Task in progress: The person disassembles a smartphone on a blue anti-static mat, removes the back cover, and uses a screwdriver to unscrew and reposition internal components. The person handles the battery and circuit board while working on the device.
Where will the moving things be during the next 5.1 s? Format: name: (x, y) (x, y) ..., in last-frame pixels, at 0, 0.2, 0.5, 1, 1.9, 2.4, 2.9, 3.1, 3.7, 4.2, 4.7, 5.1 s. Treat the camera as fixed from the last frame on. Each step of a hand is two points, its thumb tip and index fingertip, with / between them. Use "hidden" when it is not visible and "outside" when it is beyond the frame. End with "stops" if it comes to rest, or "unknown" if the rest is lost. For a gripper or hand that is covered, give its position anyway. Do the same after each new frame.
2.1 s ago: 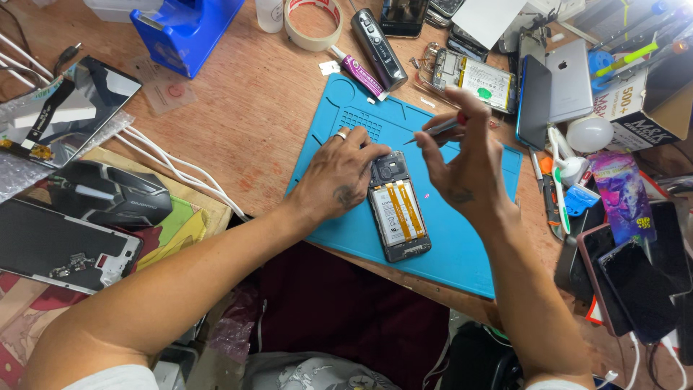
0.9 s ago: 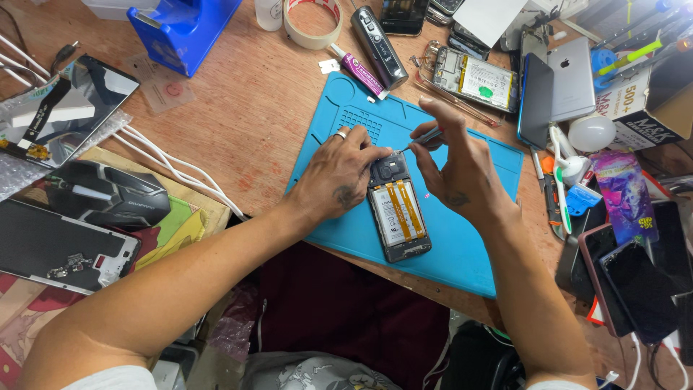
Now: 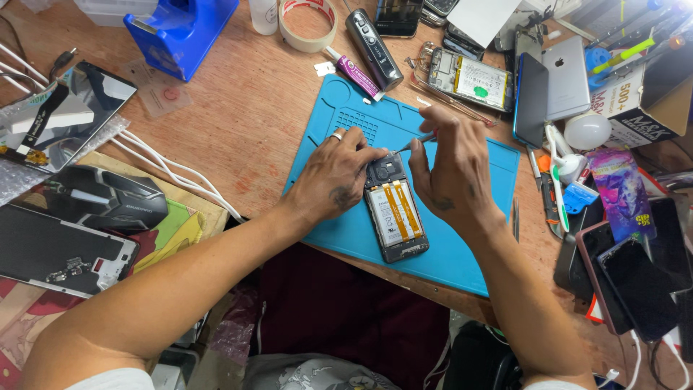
silver precision screwdriver with red cap: (423, 140) (424, 143) (425, 141) (422, 142) (420, 142) (429, 146) (432, 160) (431, 161) (431, 162) (429, 169) (434, 167) (432, 161)
left hand: (365, 168)/(383, 151) (364, 168)/(382, 152) (363, 169)/(383, 152) (361, 169)/(382, 152) (362, 170)/(381, 154) (362, 170)/(381, 154) (362, 164)/(376, 157) (362, 164)/(376, 157) (360, 166)/(375, 156) (354, 160)/(370, 148) (350, 157)/(363, 156) (350, 156)/(362, 156)
right hand: (411, 139)/(424, 115) (407, 142)/(423, 121) (410, 140)/(426, 117) (406, 134)/(424, 110) (408, 145)/(428, 120) (417, 149)/(437, 126) (420, 166)/(437, 149) (417, 168)/(435, 151) (417, 163)/(429, 145) (416, 160)/(436, 160) (413, 166)/(442, 164) (414, 160)/(435, 143)

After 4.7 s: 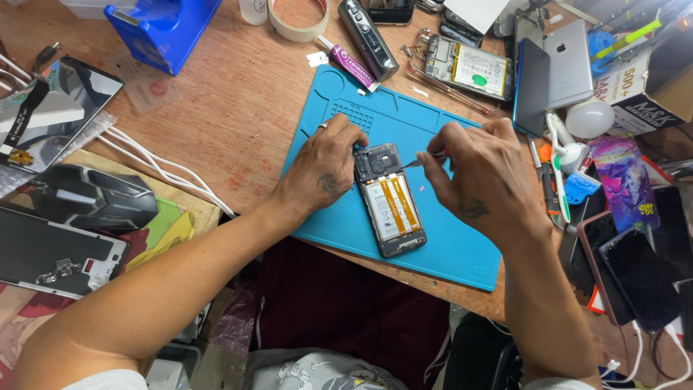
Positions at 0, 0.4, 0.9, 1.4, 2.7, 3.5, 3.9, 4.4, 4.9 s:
black smartphone with exposed battery and orange tape strips: (390, 200) (390, 200) (390, 200) (390, 200) (390, 200) (385, 202) (386, 196) (446, 167) (479, 148)
silver precision screwdriver with red cap: (432, 157) (430, 151) (429, 161) (434, 161) (460, 141) stops
left hand: (348, 148)/(360, 147) (348, 147)/(360, 147) (348, 149)/(360, 147) (348, 147)/(363, 146) (357, 148)/(360, 149) (361, 218)/(365, 147) (364, 220)/(360, 149) (391, 164)/(370, 111) (381, 159)/(375, 142)
right hand: (410, 156)/(440, 154) (411, 150)/(433, 132) (412, 164)/(425, 145) (417, 162)/(425, 158) (420, 220)/(431, 186) (382, 221)/(412, 166) (373, 232)/(400, 167) (482, 178)/(426, 147) (516, 165)/(455, 131)

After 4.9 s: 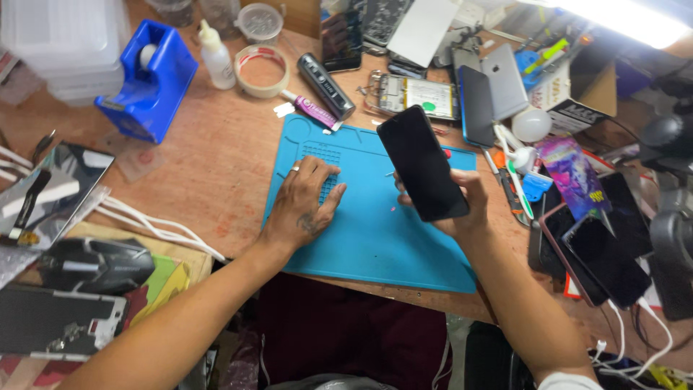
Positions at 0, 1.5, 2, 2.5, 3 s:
black smartphone with exposed battery and orange tape strips: (422, 164) (418, 85) stops
left hand: (342, 187)/(334, 173) (337, 185)/(336, 169) (330, 185)/(328, 174) (345, 161)/(329, 159) (342, 168)/(335, 165)
right hand: (455, 173)/(403, 152) (480, 232)/(498, 203) (642, 326)/(665, 313) (669, 330)/outside (645, 293)/(674, 276)

